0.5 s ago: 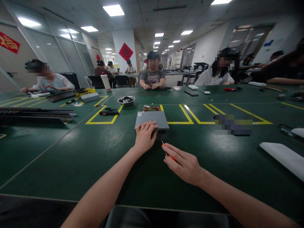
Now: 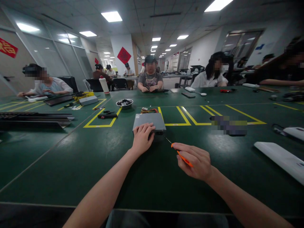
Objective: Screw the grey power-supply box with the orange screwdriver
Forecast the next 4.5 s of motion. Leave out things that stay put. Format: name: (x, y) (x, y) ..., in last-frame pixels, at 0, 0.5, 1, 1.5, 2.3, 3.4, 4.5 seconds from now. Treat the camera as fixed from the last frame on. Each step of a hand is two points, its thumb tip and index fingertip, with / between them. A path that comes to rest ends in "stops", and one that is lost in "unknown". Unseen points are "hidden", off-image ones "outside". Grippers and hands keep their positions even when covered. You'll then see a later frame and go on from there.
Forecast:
orange and black screwdriver: (180, 153) (178, 151) (177, 148) (174, 150) (169, 150) (170, 148) (169, 154)
right hand: (179, 158)/(178, 157) (178, 155)/(176, 154) (177, 153)/(175, 151) (173, 157)/(172, 153) (171, 161)/(168, 153) (172, 161)/(168, 150) (172, 162)/(170, 153)

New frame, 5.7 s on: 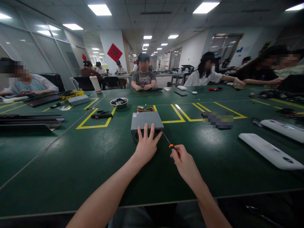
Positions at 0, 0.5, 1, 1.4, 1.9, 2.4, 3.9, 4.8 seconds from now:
orange and black screwdriver: (173, 149) (173, 154) (173, 152) (178, 158) (163, 155) (163, 154) stops
left hand: (155, 144)/(163, 132) (156, 144)/(163, 132) (156, 144)/(162, 132) (157, 144)/(162, 132) (147, 136)/(152, 127) (149, 136)/(154, 126) (154, 137)/(154, 133) (151, 134)/(155, 125)
right hand: (172, 150)/(172, 150) (171, 148)/(171, 150) (172, 147)/(168, 147) (175, 151)/(172, 152) (162, 149)/(158, 153) (161, 147)/(157, 150) (158, 148)/(159, 150) (160, 147)/(156, 150)

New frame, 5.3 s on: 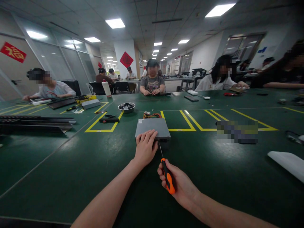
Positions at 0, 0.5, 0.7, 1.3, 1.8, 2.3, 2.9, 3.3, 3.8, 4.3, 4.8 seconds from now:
orange and black screwdriver: (166, 168) (167, 169) (165, 169) (165, 168) (167, 168) (166, 168) (167, 169) (166, 169) (177, 171) (177, 169) (176, 169)
right hand: (165, 160)/(161, 166) (163, 161)/(163, 164) (165, 159)/(159, 164) (164, 159)/(159, 164) (163, 161)/(162, 165) (161, 162)/(163, 165) (162, 163)/(163, 165) (165, 162)/(159, 165) (173, 160)/(172, 169) (174, 159)/(172, 166) (172, 163)/(172, 165)

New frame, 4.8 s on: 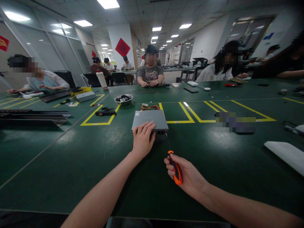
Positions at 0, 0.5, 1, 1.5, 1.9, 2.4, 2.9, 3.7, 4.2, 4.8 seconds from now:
left hand: (154, 134)/(156, 126) (154, 133)/(156, 126) (154, 133)/(157, 126) (154, 133)/(156, 126) (154, 133)/(156, 126) (155, 134)/(157, 125) (157, 138)/(160, 128) (158, 145)/(167, 134) stops
right hand: (169, 156)/(169, 157) (170, 157)/(171, 158) (172, 154)/(167, 157) (171, 154)/(169, 158) (172, 154)/(170, 157) (174, 153)/(170, 157) (173, 153)/(171, 157) (175, 152)/(172, 157) (175, 152)/(170, 155) (175, 167)/(177, 152)

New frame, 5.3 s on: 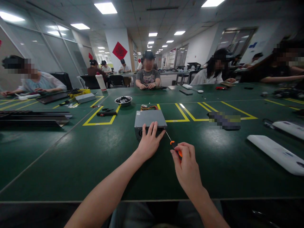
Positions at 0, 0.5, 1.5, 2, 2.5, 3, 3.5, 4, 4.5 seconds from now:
orange and black screwdriver: (175, 148) (176, 144) (178, 145) (175, 149) (169, 148) (169, 147) (162, 152) (159, 157) (162, 155)
left hand: (158, 140)/(165, 130) (159, 140)/(165, 130) (158, 141)/(165, 130) (154, 134)/(158, 124) (153, 133)/(157, 124) (152, 133)/(157, 124) (151, 135)/(157, 125) stops
right hand: (174, 152)/(173, 150) (175, 149)/(173, 145) (180, 150)/(178, 147) (179, 154)/(176, 151) (171, 153)/(168, 149) (171, 152)/(169, 148) (161, 158)/(160, 152) (157, 164)/(156, 153) (159, 160)/(161, 153)

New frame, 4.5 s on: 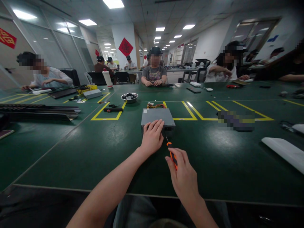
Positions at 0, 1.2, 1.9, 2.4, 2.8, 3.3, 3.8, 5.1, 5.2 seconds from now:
right hand: (168, 158)/(169, 150) (174, 158)/(172, 150) (173, 159)/(172, 148) (170, 160)/(165, 150) (172, 162)/(168, 149) (173, 162)/(168, 148) (175, 159)/(172, 148) (174, 159)/(172, 148) (178, 158)/(173, 148)

